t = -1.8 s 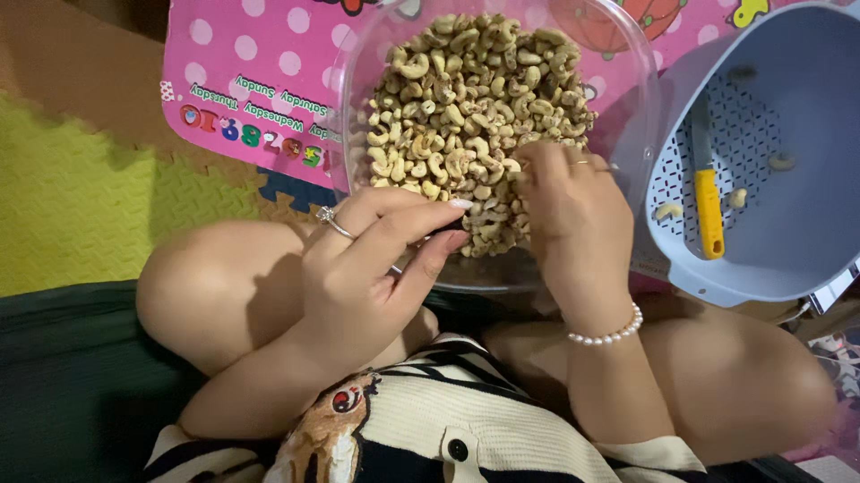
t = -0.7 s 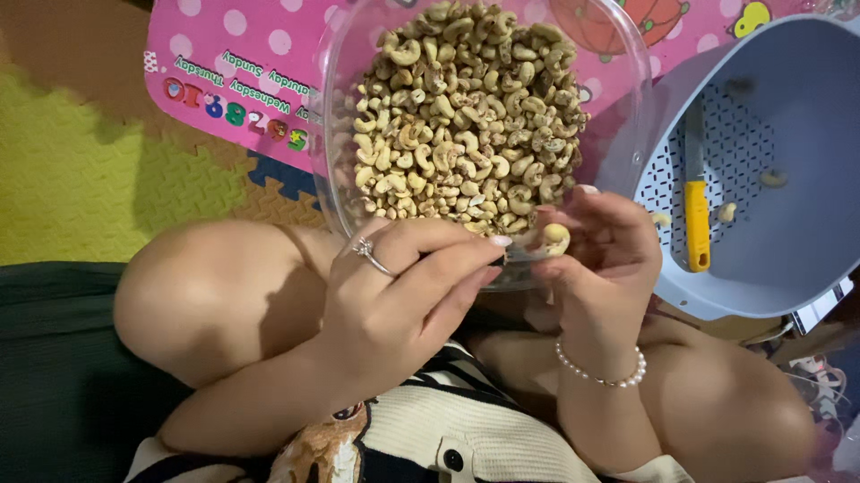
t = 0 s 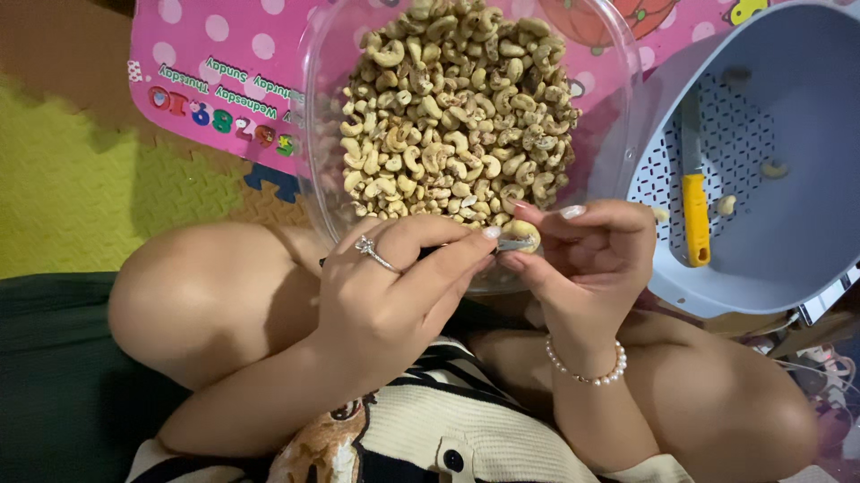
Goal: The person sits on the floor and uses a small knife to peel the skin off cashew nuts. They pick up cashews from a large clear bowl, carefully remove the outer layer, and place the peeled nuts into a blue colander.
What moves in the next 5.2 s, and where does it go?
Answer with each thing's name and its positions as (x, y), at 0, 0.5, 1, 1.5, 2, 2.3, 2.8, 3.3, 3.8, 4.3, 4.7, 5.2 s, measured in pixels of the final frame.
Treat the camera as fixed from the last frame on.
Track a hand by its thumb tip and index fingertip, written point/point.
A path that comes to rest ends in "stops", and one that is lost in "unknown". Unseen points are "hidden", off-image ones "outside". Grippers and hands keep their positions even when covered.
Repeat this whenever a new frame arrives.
small black-handled knife: (494, 247) (505, 224) (504, 215) (496, 233) (486, 223) (487, 215) (487, 223) (489, 215) (487, 209) (487, 226) (484, 218) (490, 228)
pale cashew nut: (523, 236) (530, 221) (527, 212) (521, 224) (509, 217) (509, 212) (513, 215) (512, 214) (508, 212) (508, 213) (504, 209) (516, 217)
left hand: (482, 248)/(488, 236) (477, 227)/(492, 218) (480, 229)/(489, 212) (478, 237)/(486, 223) (461, 225)/(476, 219) (463, 221)/(475, 211) (469, 225)/(476, 214) (466, 217)/(477, 209) (466, 216)/(476, 205) (466, 233)/(476, 221) (461, 224)/(473, 212) (471, 233)/(479, 216)
right hand: (509, 256)/(578, 227) (508, 234)/(587, 223) (505, 224)/(584, 218) (503, 247)/(569, 207) (496, 239)/(552, 207) (491, 231)/(557, 206) (494, 237)/(559, 203) (491, 235)/(566, 212) (491, 230)/(566, 211) (499, 234)/(554, 202) (494, 232)/(549, 203) (496, 237)/(566, 204)

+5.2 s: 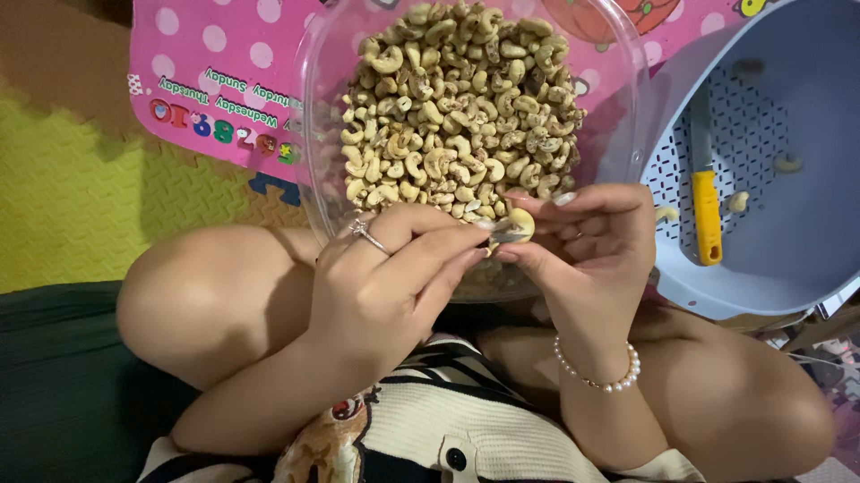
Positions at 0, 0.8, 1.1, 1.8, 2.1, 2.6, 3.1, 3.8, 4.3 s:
small black-handled knife: (493, 239) (491, 225) (494, 235) (494, 246) (496, 251) (492, 250) (491, 245) (461, 230) (413, 211)
pale cashew nut: (520, 225) (519, 224) (526, 226) (518, 239) (521, 238) (522, 242) (521, 241) (527, 216) (606, 183)
left hand: (474, 244)/(482, 227) (458, 227)/(476, 222) (480, 243)/(484, 225) (483, 252)/(487, 232) (478, 256)/(484, 239) (474, 251)/(480, 239) (471, 247)/(480, 231) (457, 233)/(458, 213) (414, 215)/(412, 198)
right hand: (500, 246)/(571, 211) (499, 242)/(563, 213) (512, 231)/(527, 194) (507, 250)/(513, 221) (509, 254)/(526, 228) (511, 254)/(528, 227) (505, 250)/(527, 221) (515, 226)/(538, 211) (703, 171)/(729, 173)

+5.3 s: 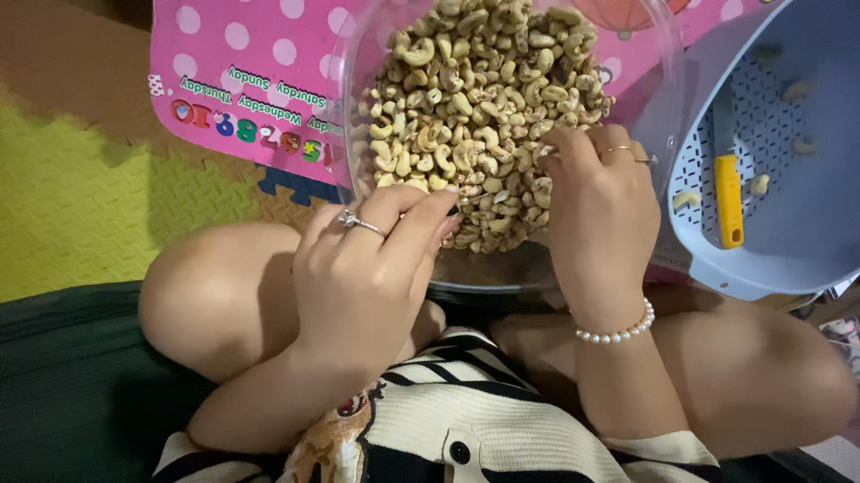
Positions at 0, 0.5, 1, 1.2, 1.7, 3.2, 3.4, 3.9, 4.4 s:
small black-handled knife: (453, 211) (469, 208) (516, 246) (539, 245) (557, 238) (551, 242) (546, 242) (541, 229) (547, 209)
cashew nut with brown skin patches: hidden hidden (586, 218) (579, 221) (571, 234) (561, 230) (558, 229) (554, 220) (556, 206)
left hand: (447, 208)/(450, 198) (462, 207)/(466, 194) (505, 258)/(523, 229) (519, 248)/(537, 235) (528, 243)/(546, 236) (530, 249)/(541, 235) (525, 244)/(534, 235) (520, 231)/(533, 220) (518, 212)/(531, 205)
right hand: (562, 162)/(555, 144) (560, 169)/(560, 175) (603, 223)/(581, 205) (597, 222)/(575, 207) (554, 270)/(565, 209) (551, 248)/(568, 214) (552, 243)/(563, 210) (551, 232)/(565, 204) (539, 220)/(564, 188)

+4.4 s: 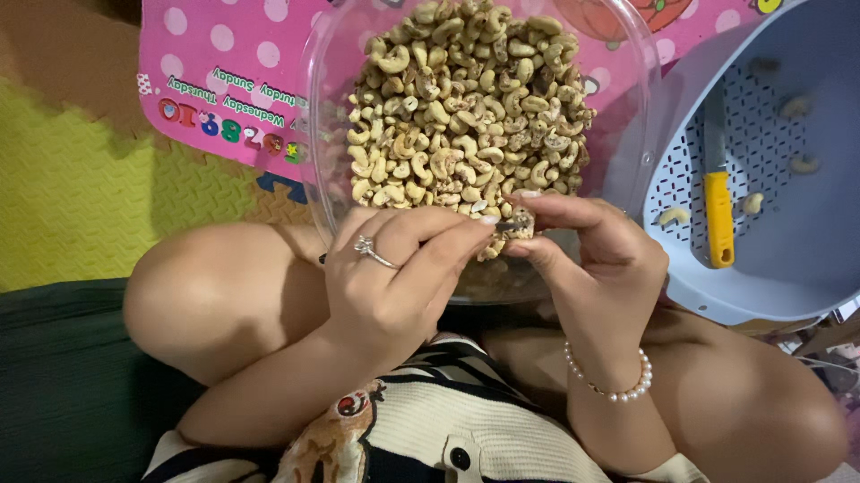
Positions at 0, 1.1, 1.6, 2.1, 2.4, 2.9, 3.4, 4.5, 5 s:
small black-handled knife: (500, 228) (515, 215) (503, 219) (494, 216) (491, 219) (484, 223) (475, 229) (479, 222) (443, 229)
cashew nut with brown skin patches: (520, 223) (541, 210) (525, 217) (520, 220) (516, 223) (510, 227) (500, 230) stops
left hand: (472, 229)/(484, 223) (505, 210)/(519, 199) (492, 218)/(505, 205) (486, 217)/(488, 211) (484, 221)/(487, 211) (478, 229)/(480, 218) (471, 234)/(470, 223) (472, 222)/(469, 221) (471, 229)/(473, 223)
right hand: (502, 236)/(529, 205) (522, 225)/(551, 187) (506, 238)/(532, 193) (504, 236)/(524, 194) (499, 239)/(523, 199) (496, 243)/(517, 203) (486, 247)/(504, 206) (489, 238)/(513, 202) (490, 238)/(512, 204)

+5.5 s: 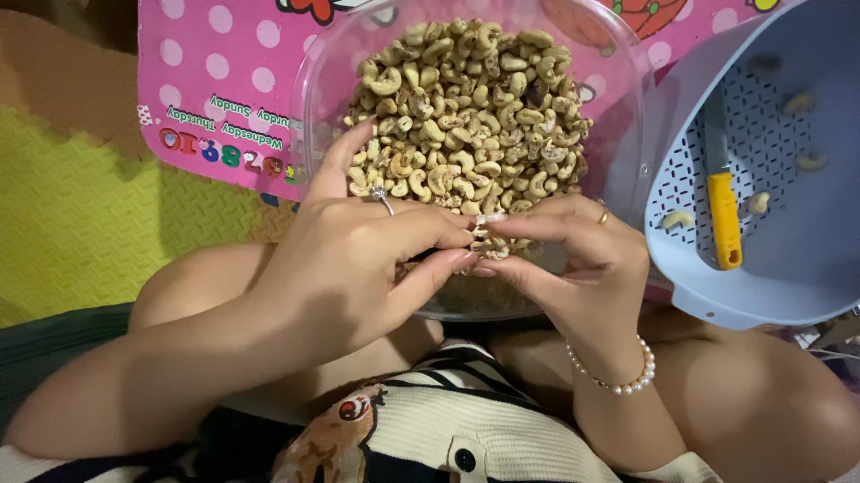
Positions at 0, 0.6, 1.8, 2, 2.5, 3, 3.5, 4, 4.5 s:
small black-handled knife: (427, 254) (410, 246) (514, 267) (514, 276) (505, 273) (497, 267) (495, 264) stops
cashew nut with brown skin patches: (494, 247) (499, 233) (562, 249) (553, 249) (544, 248) (538, 243) stops
left hand: (464, 256)/(465, 243) (451, 251)/(457, 231) (509, 285)/(509, 258) (511, 286)/(511, 255) (508, 283)/(502, 255) (500, 276)/(496, 252) (498, 275)/(493, 254) (494, 270)/(490, 250) (497, 269)/(498, 242)
right hand: (482, 259)/(499, 222) (485, 240)/(501, 200) (559, 273)/(558, 214) (553, 269)/(554, 218) (538, 265)/(545, 219) (530, 263)/(540, 215) (529, 265)/(536, 220) (527, 261)/(533, 217) (529, 259)/(537, 208)

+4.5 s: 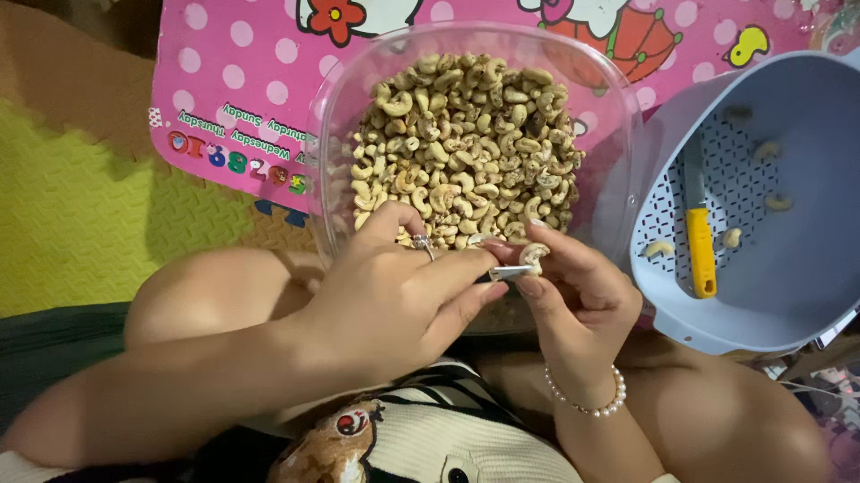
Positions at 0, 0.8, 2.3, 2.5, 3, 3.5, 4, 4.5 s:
small black-handled knife: (493, 274) (491, 275) (484, 264) (485, 262) (485, 259) (481, 255) (488, 271) (481, 264)
cashew nut with brown skin patches: (533, 258) (531, 260) (520, 256) (521, 254) (518, 253) (520, 252) (515, 255) (511, 259)
left hand: (498, 282)/(499, 257) (494, 289)/(497, 263) (490, 276)/(493, 254) (491, 279)/(496, 250) (489, 279)/(490, 250) (486, 276)/(492, 249) (489, 289)/(482, 276) (485, 282)/(484, 256)
right hand: (525, 275)/(535, 228) (526, 277)/(558, 270) (515, 272)/(547, 271) (515, 271)/(545, 269) (512, 270)/(542, 271) (515, 269)/(546, 268) (508, 273)/(540, 274) (502, 274)/(532, 270)

